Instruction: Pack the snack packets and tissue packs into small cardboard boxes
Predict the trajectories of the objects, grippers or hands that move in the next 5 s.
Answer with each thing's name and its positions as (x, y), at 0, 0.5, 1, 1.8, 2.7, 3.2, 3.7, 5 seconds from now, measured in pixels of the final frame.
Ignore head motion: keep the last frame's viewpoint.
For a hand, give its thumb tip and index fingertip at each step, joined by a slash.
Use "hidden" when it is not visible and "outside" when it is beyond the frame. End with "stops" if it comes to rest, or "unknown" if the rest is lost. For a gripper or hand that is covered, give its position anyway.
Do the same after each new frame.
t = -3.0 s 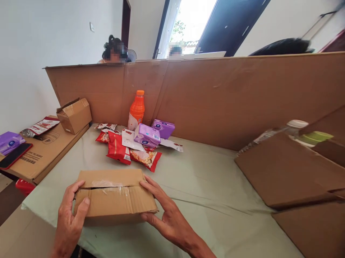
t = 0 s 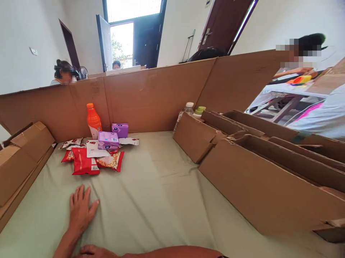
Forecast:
small plain cardboard box: (264, 188) (264, 188) (264, 188) (216, 189) (138, 204) (117, 196) (125, 206) (123, 195)
left hand: (94, 201)/(90, 189) (116, 197)/(115, 182) (114, 193)/(114, 181) (116, 195)/(112, 186) (103, 192)/(106, 192) (85, 184)/(89, 184) (88, 192)/(92, 188) unknown

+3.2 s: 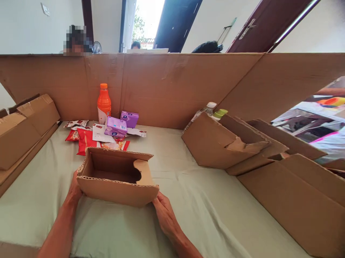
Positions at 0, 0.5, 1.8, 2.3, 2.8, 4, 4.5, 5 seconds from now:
small plain cardboard box: (118, 179) (124, 189) (123, 179) (123, 178) (123, 179) (121, 182) (125, 191) (127, 192)
left hand: (87, 163)/(90, 164) (91, 171)/(94, 168) unknown
right hand: (148, 189)/(138, 185) (151, 195)/(142, 187) (142, 181)/(143, 181) (143, 182)/(140, 180) (142, 181)/(141, 180) (141, 189)/(141, 192) (130, 143)/(129, 139) (115, 135)/(116, 119)

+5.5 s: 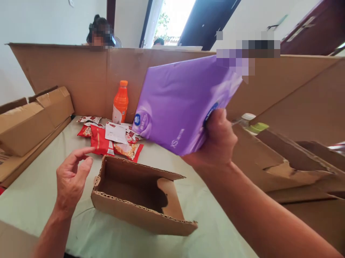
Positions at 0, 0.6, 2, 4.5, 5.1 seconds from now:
small plain cardboard box: (140, 197) (140, 197) (144, 204) (138, 195) (138, 195)
purple tissue pack: (183, 104) (137, 167) (114, 184) (130, 186) (130, 186)
purple tissue pack: (145, 121) (145, 121) (145, 121) (187, 118) (152, 181)
left hand: (92, 157)/(93, 150) (103, 179)/(94, 138) (97, 197)/(109, 197) (108, 201)/(120, 194) (138, 205)/(109, 148)

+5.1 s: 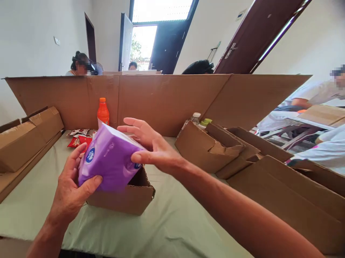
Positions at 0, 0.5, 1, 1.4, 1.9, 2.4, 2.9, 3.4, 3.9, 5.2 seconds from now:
small plain cardboard box: (123, 193) (119, 192) (121, 191) (121, 191) (122, 188) (118, 188) (117, 187) (119, 190) (121, 190) (90, 196)
purple tissue pack: (111, 159) (129, 152) (135, 168) (131, 168) (130, 178) (130, 178) (130, 178) hidden hidden hidden
left hand: (102, 173)/(87, 145) (98, 157)/(106, 164) (101, 171)/(95, 183) (100, 171)/(96, 182) (99, 170)/(103, 168) (93, 183)/(91, 168) (94, 177)/(89, 164) (92, 179)/(95, 170) (98, 197)/(97, 174) (60, 208)/(59, 190)
right hand: (128, 162)/(118, 125) (137, 160)/(140, 132) (138, 175)/(129, 157) (135, 178)/(133, 168) (149, 168)/(143, 163) (147, 200)/(145, 176) (143, 194)/(145, 162) (147, 208)/(139, 177) (146, 206)/(140, 178) (110, 203)/(105, 177)

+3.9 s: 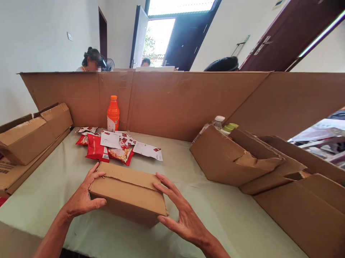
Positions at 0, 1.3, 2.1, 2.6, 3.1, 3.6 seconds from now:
small plain cardboard box: (128, 192) (88, 196) (89, 195) (86, 191) (86, 189) (84, 190)
left hand: (107, 200)/(105, 174) (67, 206)/(66, 188) (67, 207)/(65, 186) (67, 204)/(63, 188) (67, 203)/(63, 188) (63, 206)/(58, 190)
right hand: (158, 216)/(153, 184) (119, 209)/(114, 179) (119, 205)/(113, 178) (117, 190)/(113, 168) (118, 191)/(113, 173) (116, 195)/(108, 180)

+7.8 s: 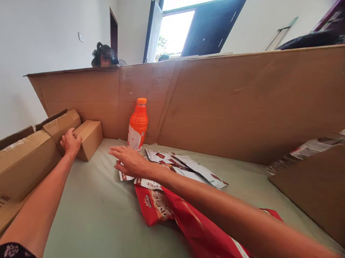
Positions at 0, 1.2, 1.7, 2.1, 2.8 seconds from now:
open cardboard box with torn flap: (315, 190) (315, 190) outside outside outside
right hand: (117, 166)/(109, 154) (269, 184)/(254, 164) outside unknown

